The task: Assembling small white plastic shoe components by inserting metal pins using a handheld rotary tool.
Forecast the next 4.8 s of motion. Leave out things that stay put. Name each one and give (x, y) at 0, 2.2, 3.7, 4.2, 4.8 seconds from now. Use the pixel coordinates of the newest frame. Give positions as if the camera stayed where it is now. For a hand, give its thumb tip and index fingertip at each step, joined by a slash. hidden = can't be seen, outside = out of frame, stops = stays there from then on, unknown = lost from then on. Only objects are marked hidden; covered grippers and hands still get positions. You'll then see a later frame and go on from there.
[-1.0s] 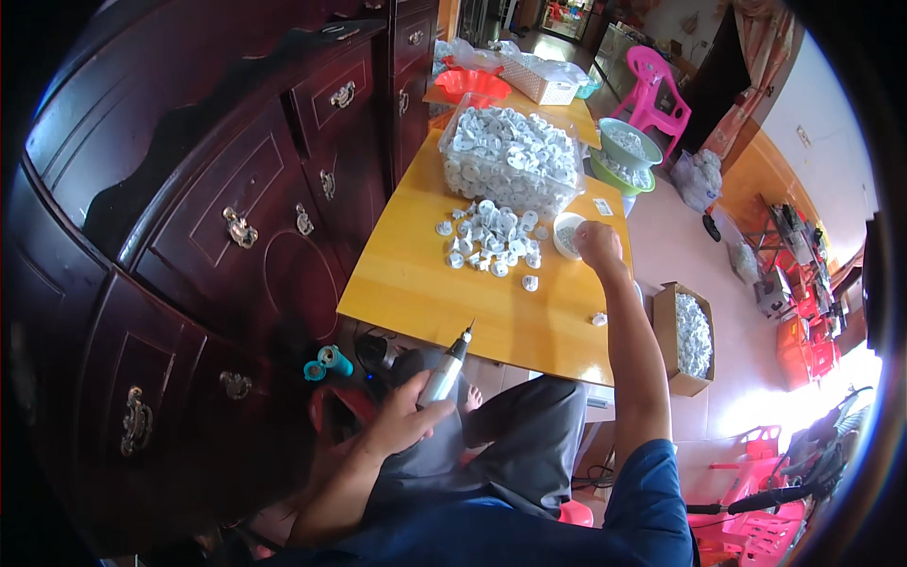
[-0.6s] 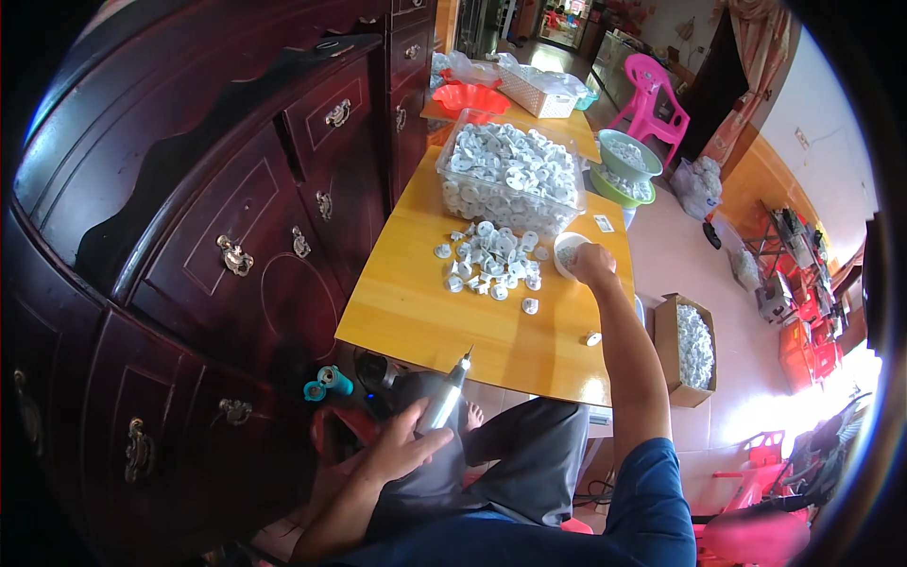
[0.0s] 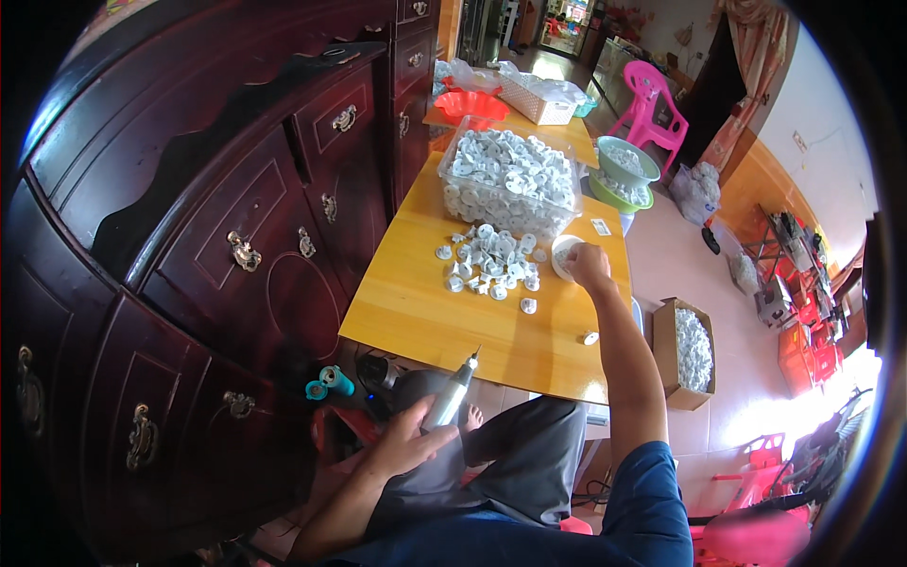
white plastic shoe component: (529, 305) (529, 305) (502, 343) (495, 346) (493, 349)
left hand: (455, 430)/(454, 403) (467, 438)/(468, 417) (465, 430)/(456, 401) (463, 430)/(456, 409) (462, 428)/(455, 414)
right hand: (568, 265)/(568, 261) (509, 346)/(508, 341) (497, 344)/(495, 331) (489, 350)/(489, 336) (486, 352)/(487, 341)

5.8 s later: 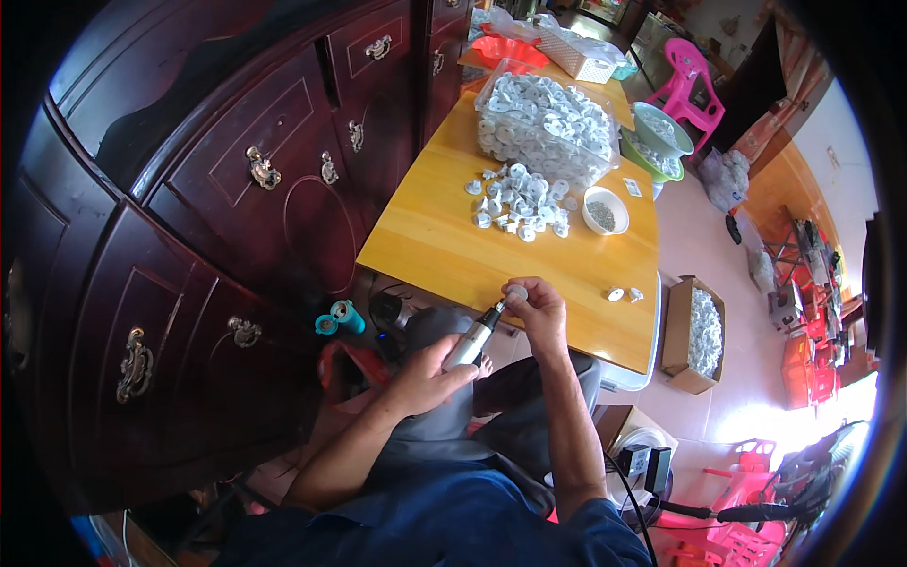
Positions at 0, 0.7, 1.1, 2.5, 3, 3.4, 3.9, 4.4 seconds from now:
white plastic shoe component: (516, 293) (627, 281) stops
left hand: (474, 371)/(476, 351) (472, 372)/(470, 345) (468, 378)/(463, 344) (476, 380)/(481, 352) (482, 374)/(481, 348) (480, 376)/(478, 335) (481, 372)/(486, 349) (471, 363)/(468, 330)
right hand: (510, 294)/(510, 285) (608, 213)/(609, 211) (593, 220)/(596, 218) (607, 213)/(606, 208) (524, 269)/(520, 270) (522, 278)/(521, 273) (525, 282)/(523, 277) (527, 247)/(533, 229)

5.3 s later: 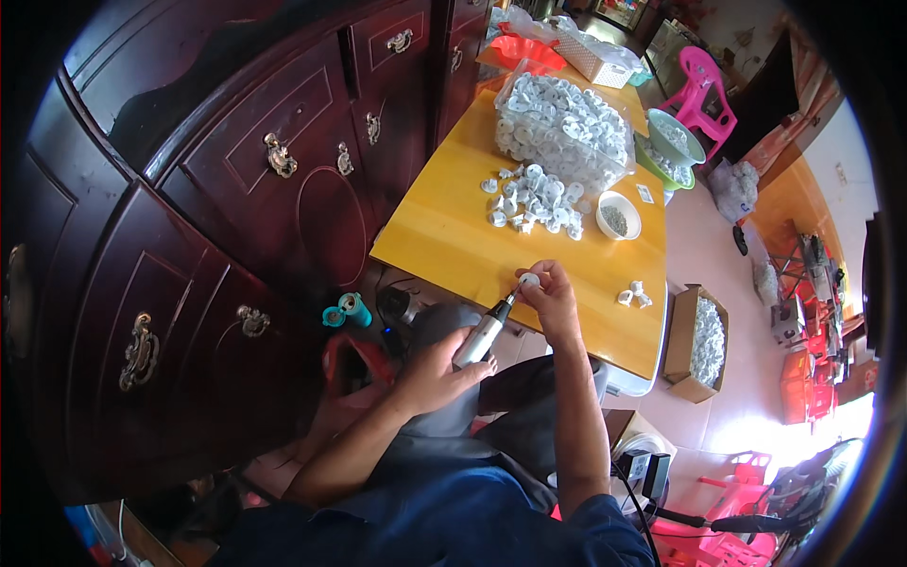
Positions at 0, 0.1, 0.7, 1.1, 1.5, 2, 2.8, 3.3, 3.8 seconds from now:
silver handheld rotary tool: (483, 335) (482, 333) (478, 335) (479, 335) (476, 336) (480, 335) (497, 295) (484, 296) (492, 293)
white plastic shoe component: (529, 281) (523, 284) (518, 284) (517, 286) (514, 289) (518, 288) (627, 283) stops
left hand: (490, 368)/(485, 343) (489, 367)/(488, 331) (484, 364)/(482, 344) (483, 364)/(480, 343) (477, 363)/(476, 345) (484, 364)/(483, 341) (502, 332)/(492, 300) (485, 336)/(482, 290) (498, 328)/(493, 284)
right hand: (524, 281)/(527, 273) (519, 281)/(521, 273) (514, 286)/(513, 275) (514, 288)/(512, 277) (509, 292)/(510, 278) (516, 291)/(514, 279) (621, 228)/(621, 221) (596, 225)/(600, 220) (607, 220)/(607, 216)

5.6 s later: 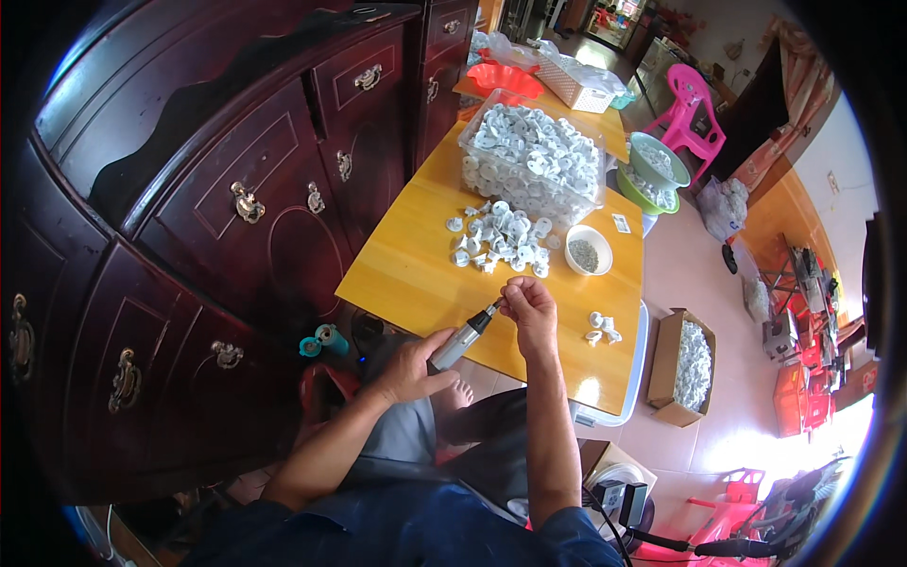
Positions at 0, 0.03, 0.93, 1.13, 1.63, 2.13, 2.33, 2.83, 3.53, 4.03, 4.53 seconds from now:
white plastic shoe component: (540, 269) (540, 269) (540, 269) (541, 267) (550, 282) (516, 298) (511, 302) (509, 302) (504, 305) (550, 310) (600, 315)
right hand: (510, 287)/(509, 283) (510, 287)/(509, 283) (531, 275)/(536, 265) (539, 274)/(553, 257) (547, 282)/(550, 271) (513, 299)/(512, 288) (507, 303)/(506, 291) (503, 304)/(504, 293) (499, 305)/(499, 296) (544, 311)/(541, 301) (589, 254)/(590, 251)

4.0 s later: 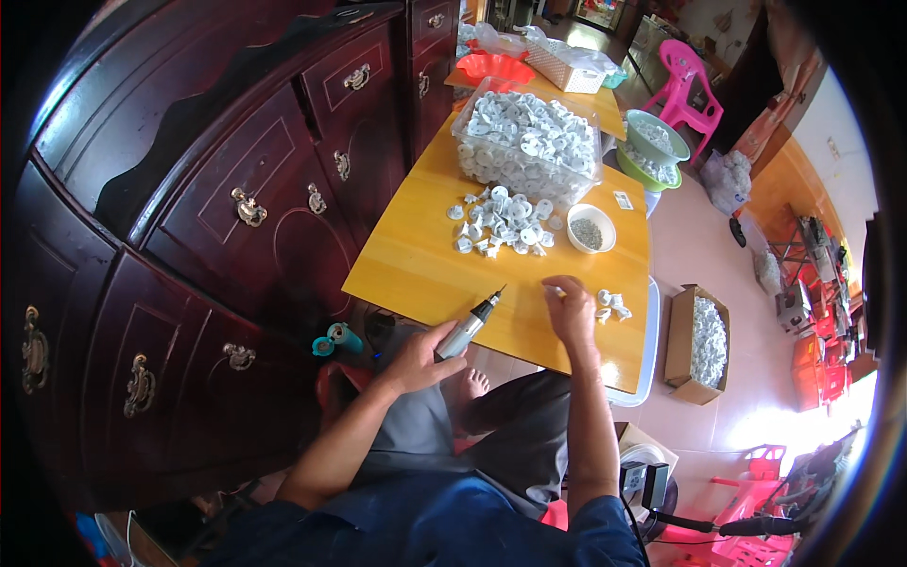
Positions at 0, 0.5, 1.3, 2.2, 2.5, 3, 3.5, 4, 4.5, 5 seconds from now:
white plastic shoe component: (557, 291) (607, 291) stops
white plastic shoe component: (539, 251) (539, 251) (539, 251) (539, 251) (539, 251) (541, 253) (544, 257) (532, 265) (528, 272) (520, 277)
right hand: (551, 292)/(547, 283) (592, 233)/(594, 230) (581, 232)/(587, 232) (514, 273)/(512, 271) (508, 277)/(508, 273) (536, 249)/(537, 248) (537, 256)/(544, 246) (530, 264)/(529, 258) (520, 269)/(521, 266) (516, 284)/(515, 268)

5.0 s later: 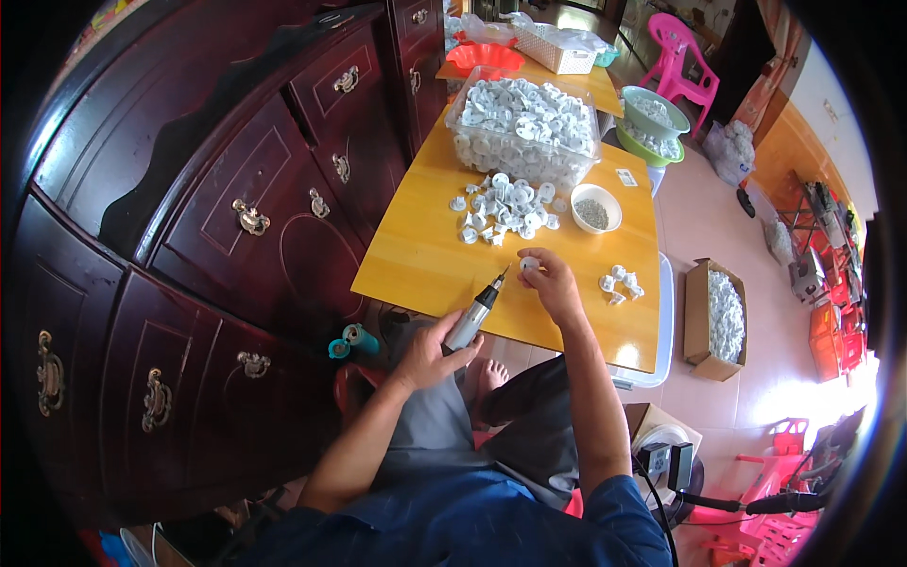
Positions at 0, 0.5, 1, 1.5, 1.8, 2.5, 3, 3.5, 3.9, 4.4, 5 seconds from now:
white plastic shoe component: hidden hidden hidden hidden hidden hidden hidden (550, 188) (625, 178) (619, 191) (598, 181)
left hand: (479, 345)/(472, 312) (480, 347)/(475, 318) (482, 347)/(476, 316) (481, 347)/(477, 332) (480, 348)/(476, 336) (475, 344)/(474, 316) (467, 342)/(462, 304) stops
right hand: (526, 270)/(523, 255) (521, 275)/(519, 262) (518, 277)/(517, 264) (518, 280)/(516, 266) (519, 282)/(517, 268) (552, 245)/(550, 232) (509, 218)/(505, 212) (550, 191)/(551, 182) (629, 176)/(630, 177) (620, 189)/(619, 186) (621, 189)/(618, 184)

